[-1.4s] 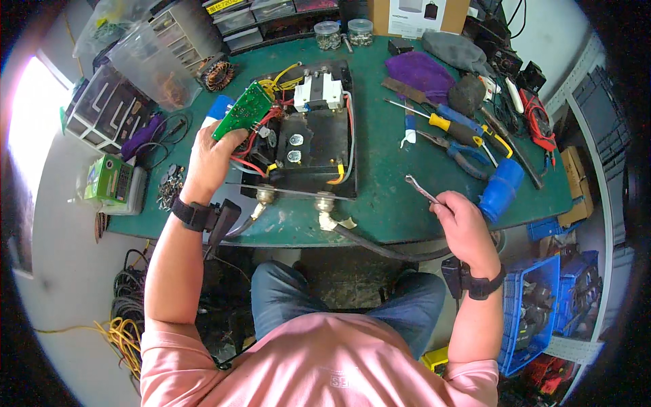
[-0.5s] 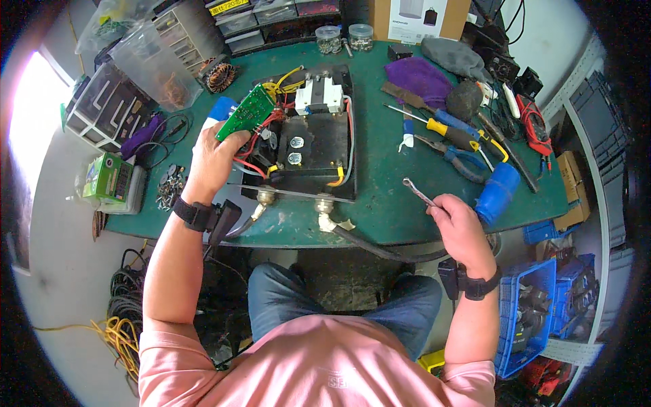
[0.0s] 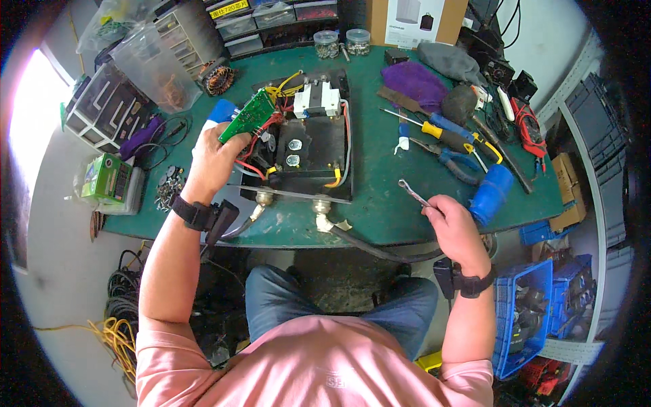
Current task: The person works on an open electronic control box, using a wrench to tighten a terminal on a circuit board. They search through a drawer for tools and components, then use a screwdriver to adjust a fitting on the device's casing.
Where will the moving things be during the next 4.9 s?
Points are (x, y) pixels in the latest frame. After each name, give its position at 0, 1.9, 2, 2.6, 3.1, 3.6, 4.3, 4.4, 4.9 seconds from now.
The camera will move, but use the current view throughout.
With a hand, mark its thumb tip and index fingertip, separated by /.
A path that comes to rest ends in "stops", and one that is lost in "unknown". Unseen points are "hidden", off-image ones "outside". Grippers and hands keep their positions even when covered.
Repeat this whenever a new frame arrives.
green circuit board: (248, 116) (289, 122) stops
small silver wrench: (416, 195) (419, 172) (419, 172) (433, 108) (471, 104) (441, 124) stops
left hand: (243, 138)/(242, 139) (189, 220)/(186, 206) (187, 223)/(185, 210) (197, 263)/(193, 255) (195, 267)/(192, 261) (213, 278)/(207, 271) (255, 294)/(249, 284) (256, 296)/(250, 286) (174, 214)/(168, 213)
right hand: (428, 210)/(428, 209) (435, 193)/(437, 196) (436, 192)/(438, 195) (451, 114)/(445, 115) (482, 107)/(482, 113) (467, 107)/(463, 103) (399, 325)/(388, 310) (382, 316)/(378, 303) (349, 301)/(350, 294)

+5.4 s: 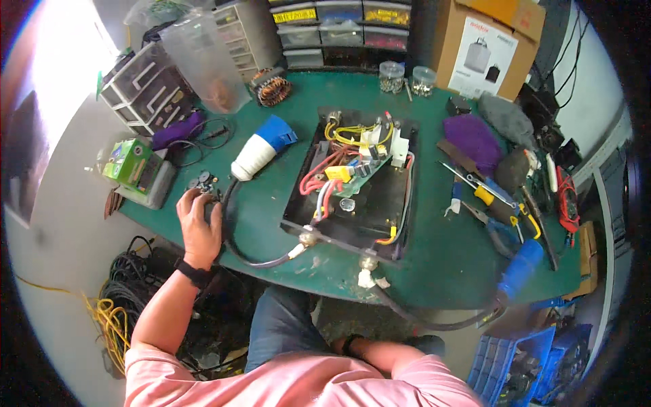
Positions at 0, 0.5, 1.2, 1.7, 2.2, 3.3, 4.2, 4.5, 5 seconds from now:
left hand: (216, 208)/(208, 197) (203, 219)/(196, 201) (204, 216)/(197, 200) (204, 216)/(196, 201) (193, 208)/(189, 198) (185, 201)/(178, 185) (190, 208)/(189, 196) (187, 217)/(188, 212) (283, 252)/(278, 243)
right hand: (329, 355)/(331, 352) (336, 353)/(339, 352) (366, 346)/(370, 347) (421, 365)/(422, 367) (377, 381)/(378, 385) (377, 370)/(378, 373) (526, 316)/(529, 309) (517, 258)/(522, 243) (495, 245)/(499, 211)

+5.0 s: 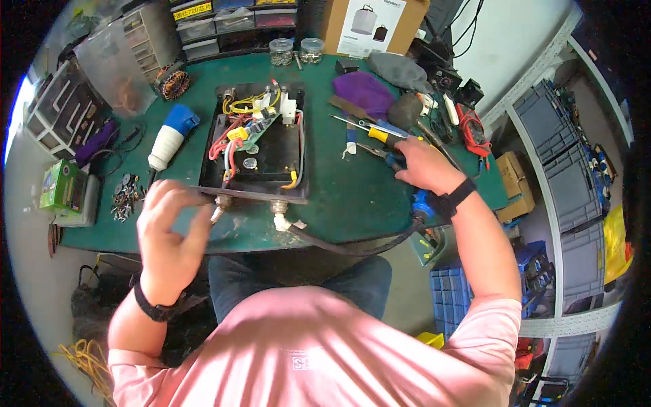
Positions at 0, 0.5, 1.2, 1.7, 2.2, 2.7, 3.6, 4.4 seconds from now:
blue-handled needle-nose pliers: (391, 158) (384, 154) (385, 167) (392, 130) (373, 221) (367, 223) (429, 232) (424, 237)
left hand: (203, 212)/(197, 205) (299, 207)/(289, 191) (293, 217)/(283, 197) (288, 257)/(285, 241) (316, 284)/(308, 267) (361, 236)/(351, 227) (203, 284)/(197, 258) (260, 234)/(256, 244)
right hand: (401, 176)/(397, 147) (402, 167)/(400, 159) (399, 167)/(392, 158) (404, 142)/(394, 115) (376, 253)/(373, 214) (363, 254)/(364, 230) (431, 262)/(430, 262) (434, 263)/(421, 258)

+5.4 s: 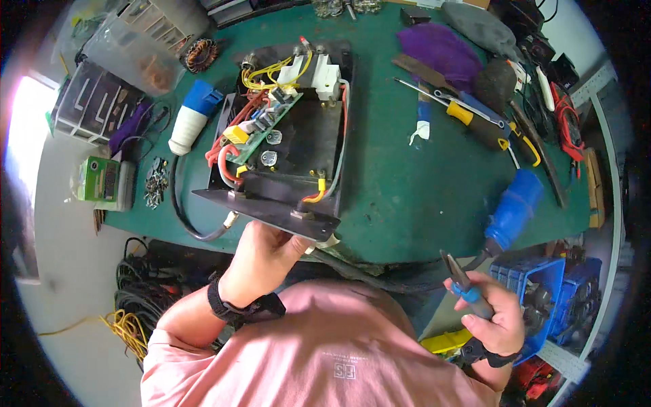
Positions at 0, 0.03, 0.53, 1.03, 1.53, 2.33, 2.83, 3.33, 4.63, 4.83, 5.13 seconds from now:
blue-handled needle-nose pliers: (467, 291) (465, 291) (305, 199) (307, 178) (314, 188) (419, 162) (434, 167) stops
open black control box with cables: (285, 142) (285, 143) (287, 140) (280, 135) (285, 132) (285, 139) (295, 121) (314, 103) (308, 87) (301, 104) (302, 107)
left hand: (312, 231)/(316, 223) (311, 231)/(316, 225) (314, 234)/(317, 224) (323, 225)/(323, 226) (322, 221)/(316, 218) (257, 223)/(239, 192) (284, 216)/(264, 202) (309, 189)/(295, 182) (323, 172)/(302, 156) (255, 202)/(242, 175) (188, 218)/(181, 208)
right hand: (464, 322)/(460, 308) (461, 322)/(458, 308) (317, 242)/(335, 211) (314, 224)/(327, 201) (323, 227)/(347, 206) (414, 192)/(422, 180) (317, 217)/(326, 222) (341, 189)/(345, 201) (356, 191)/(382, 178) (403, 234)/(419, 214) (420, 301)/(432, 289)

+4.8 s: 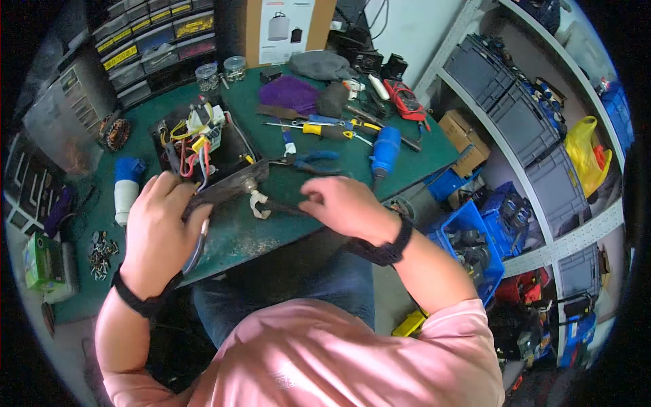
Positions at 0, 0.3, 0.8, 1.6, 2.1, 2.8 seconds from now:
left hand: (202, 209)/(190, 193) (147, 253)/(139, 248) (147, 271)/(143, 272) (125, 285)/(116, 266) (131, 280)/(117, 270) (117, 265)/(109, 258)
right hand: (301, 208)/(306, 195) (334, 235)/(337, 223) (276, 303)/(277, 290) (279, 273)/(281, 265) (374, 185)/(368, 175) (349, 184)/(345, 164)

